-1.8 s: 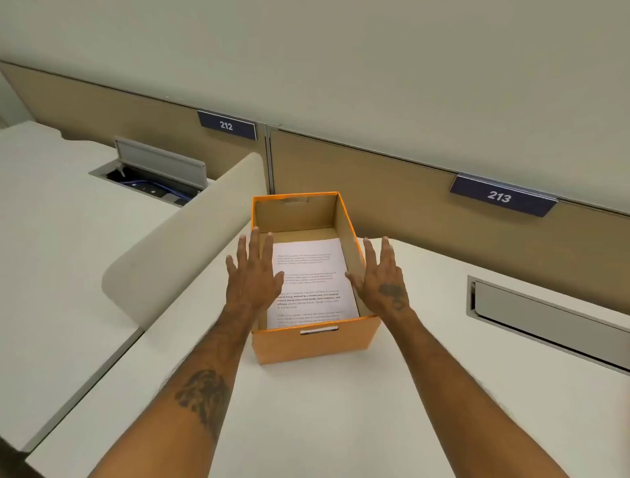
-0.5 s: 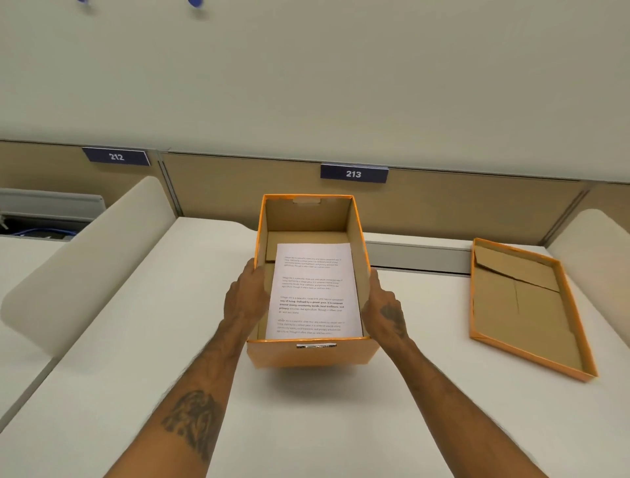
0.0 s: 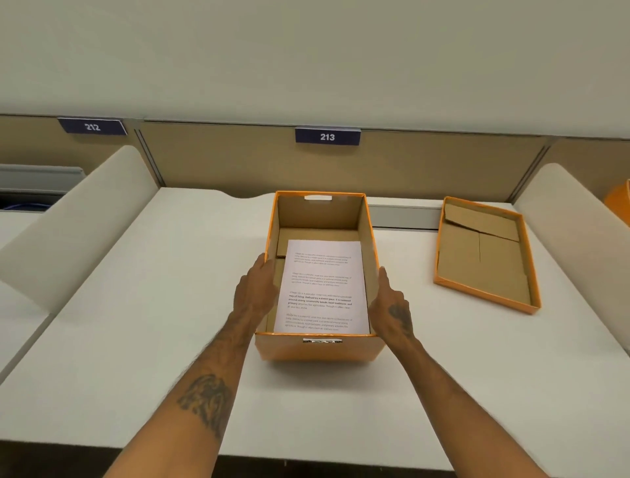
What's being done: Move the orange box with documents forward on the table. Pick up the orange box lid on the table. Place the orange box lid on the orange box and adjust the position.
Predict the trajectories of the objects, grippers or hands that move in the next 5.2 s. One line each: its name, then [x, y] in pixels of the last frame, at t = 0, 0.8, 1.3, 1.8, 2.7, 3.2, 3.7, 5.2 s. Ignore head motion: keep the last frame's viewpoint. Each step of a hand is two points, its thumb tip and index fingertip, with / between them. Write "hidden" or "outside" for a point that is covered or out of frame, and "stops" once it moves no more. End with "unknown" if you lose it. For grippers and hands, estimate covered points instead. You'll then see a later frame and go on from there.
orange box with documents: [320, 278] [315, 292] [314, 356] stops
orange box lid: [484, 253] [484, 253] [484, 253] [484, 253] [486, 251] [488, 235] [443, 178] [326, 211]
left hand: [265, 282]/[269, 267] [263, 291]/[266, 271] [324, 249]/[305, 216] [428, 231]/[413, 204] [455, 261]/[441, 246] [432, 241]/[439, 224] [381, 200]/[387, 189] [277, 161]/[276, 152]
right hand: [372, 297]/[387, 268] [372, 311]/[382, 281] [396, 278]/[416, 267] [482, 268]/[500, 259] [521, 274]/[539, 268] [531, 259]/[528, 267] [495, 191]/[490, 191] [382, 203]/[387, 202]

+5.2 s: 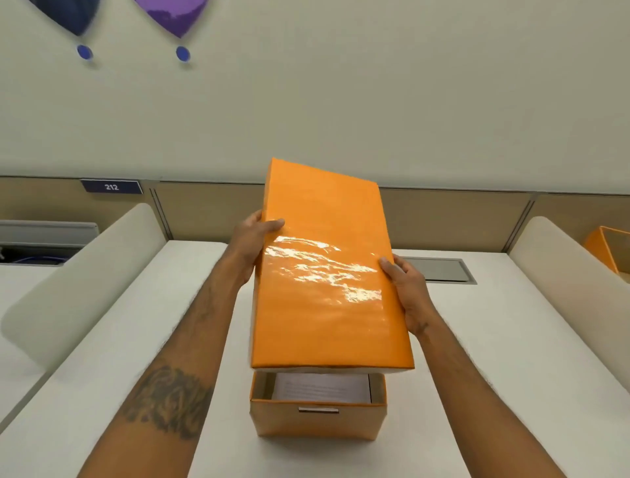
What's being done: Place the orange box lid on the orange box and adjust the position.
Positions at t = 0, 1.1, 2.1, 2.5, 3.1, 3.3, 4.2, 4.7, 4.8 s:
orange box lid: [328, 268] [321, 319] [320, 327] [319, 324] [317, 330] [317, 329] [315, 328] [316, 333] [317, 333]
left hand: [283, 224]/[282, 215] [277, 313]/[278, 307] [270, 338]/[268, 347] [273, 357]/[265, 365] [275, 362]/[257, 351] [274, 363]/[257, 352] [270, 379]/[252, 400] [274, 388]/[240, 411] [276, 376]/[237, 396]
right hand: [380, 260]/[385, 258] [366, 302]/[366, 306] [365, 318]/[382, 322] [370, 337]/[380, 345] [366, 341]/[376, 346] [367, 342]/[377, 348] [366, 341]/[376, 343] [366, 349]/[378, 348] [362, 342]/[385, 337]

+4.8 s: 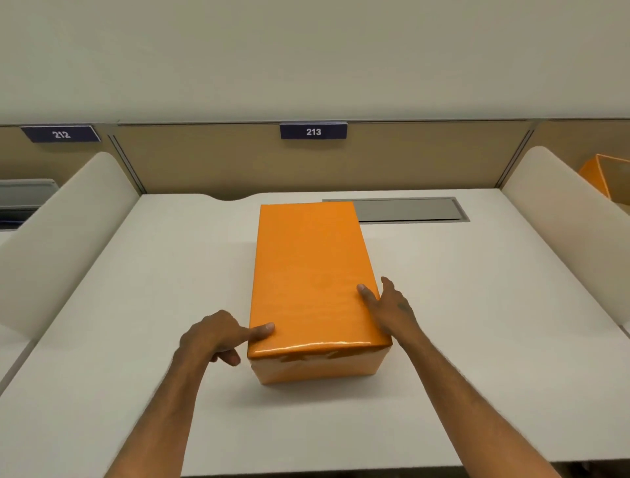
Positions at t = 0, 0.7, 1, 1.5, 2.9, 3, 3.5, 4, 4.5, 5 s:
orange box with documents: [319, 370] [319, 370] [319, 370] [319, 370] [228, 325] [203, 319] [129, 282] [121, 266] [126, 262] [125, 256]
orange box lid: [314, 278] [316, 284] [316, 284] [316, 279] [225, 235] [204, 231] [145, 206] [135, 202] stops
left hand: [275, 322]/[237, 343] [302, 227]/[280, 209] [302, 227]/[279, 210] [286, 248]/[254, 233] [183, 235]/[156, 220] [162, 228]/[137, 213] [101, 197]/[93, 187] [94, 194]/[90, 185] [101, 198]/[88, 190] [106, 188]/[95, 185]
right hand: [360, 283]/[383, 277] [325, 226]/[344, 210] [327, 226]/[345, 211] [356, 233]/[377, 229] [265, 219]/[274, 216] [245, 215]/[255, 212] [180, 192]/[198, 192] [164, 187]/[183, 187] stops

